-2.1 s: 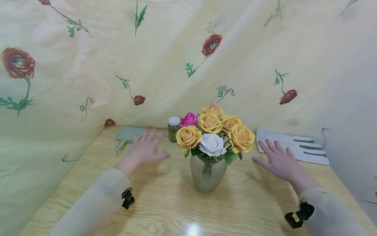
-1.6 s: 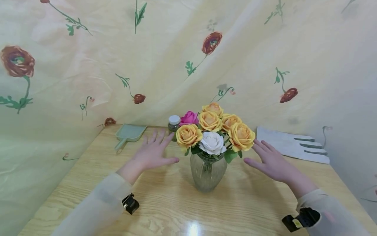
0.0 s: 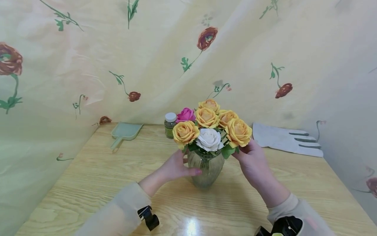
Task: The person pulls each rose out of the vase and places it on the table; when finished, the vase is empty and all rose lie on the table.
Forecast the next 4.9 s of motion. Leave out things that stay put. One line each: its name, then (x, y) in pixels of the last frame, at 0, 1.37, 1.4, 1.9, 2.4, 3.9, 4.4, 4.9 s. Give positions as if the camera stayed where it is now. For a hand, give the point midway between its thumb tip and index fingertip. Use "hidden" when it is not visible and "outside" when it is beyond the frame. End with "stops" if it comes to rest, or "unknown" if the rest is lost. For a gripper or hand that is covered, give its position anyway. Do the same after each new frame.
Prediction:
yellow rose: (239, 132) (261, 122) (262, 121) (291, 115) (325, 110) hidden (288, 131) (259, 139)
right hand: (234, 137) (252, 129) (254, 129) (276, 125) (303, 117) unknown

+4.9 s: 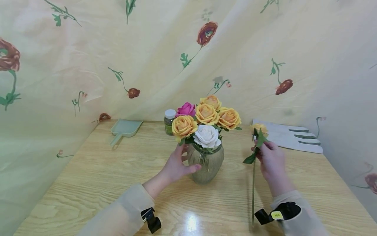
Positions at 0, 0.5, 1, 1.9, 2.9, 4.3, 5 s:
yellow rose: (259, 136) (239, 141) (227, 144) (225, 151) (226, 163) stops
yellow rose: (229, 119) (229, 119) (229, 119) (229, 119) (229, 119) (232, 117) (239, 113)
right hand: (261, 139) (246, 148) (237, 150) (231, 158) (237, 143) (229, 132) (236, 127)

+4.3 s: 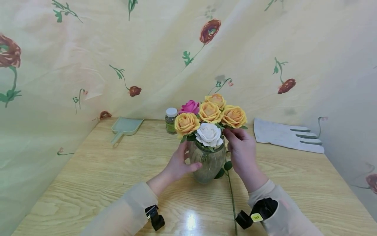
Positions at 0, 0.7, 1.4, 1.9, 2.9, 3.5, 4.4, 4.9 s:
yellow rose: (234, 117) (243, 112) (269, 104) (299, 112) (336, 127) (302, 128) (248, 138) (237, 144)
right hand: (232, 132) (239, 126) (259, 117) (280, 119) (314, 131) (300, 139) (255, 148) (246, 152)

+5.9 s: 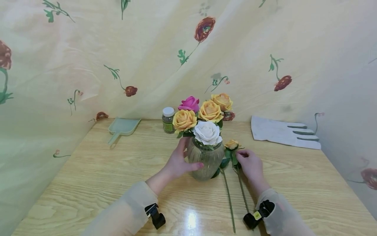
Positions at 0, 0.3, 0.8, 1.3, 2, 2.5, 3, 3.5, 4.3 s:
yellow rose: (223, 102) (223, 102) (223, 102) (223, 102) (221, 102) (233, 103) (245, 101) (261, 97) (307, 108)
right hand: (243, 153) (246, 142) (233, 124) (225, 123) (225, 125) (232, 122) (238, 118) (251, 113) (282, 116)

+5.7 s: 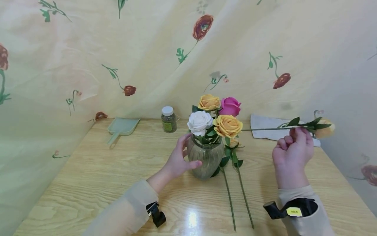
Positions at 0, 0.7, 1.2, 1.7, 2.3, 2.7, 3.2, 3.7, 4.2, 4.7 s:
yellow rose: (322, 128) (279, 123) (256, 131) (250, 140) (247, 143) stops
yellow rose: (227, 126) (227, 126) (227, 126) (227, 126) (227, 126) (227, 126) (227, 126) (227, 126) (226, 129) (239, 123)
right hand: (305, 128) (281, 133) (263, 143) (256, 150) (254, 153) (258, 143) (243, 138) (231, 138) (226, 135) (237, 127)

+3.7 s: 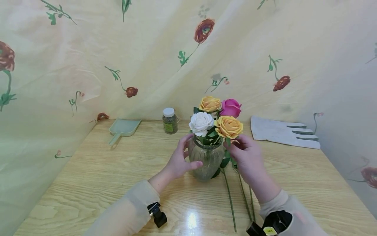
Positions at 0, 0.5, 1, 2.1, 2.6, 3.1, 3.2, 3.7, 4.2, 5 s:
yellow rose: (229, 127) (228, 128) (242, 122) (306, 115) (308, 127) (289, 126) (285, 127) (270, 132) (262, 144) (261, 148)
right hand: (232, 139) (226, 136) (238, 128) (291, 126) (299, 130) (292, 134) (288, 135) (275, 141) (269, 152) (270, 155)

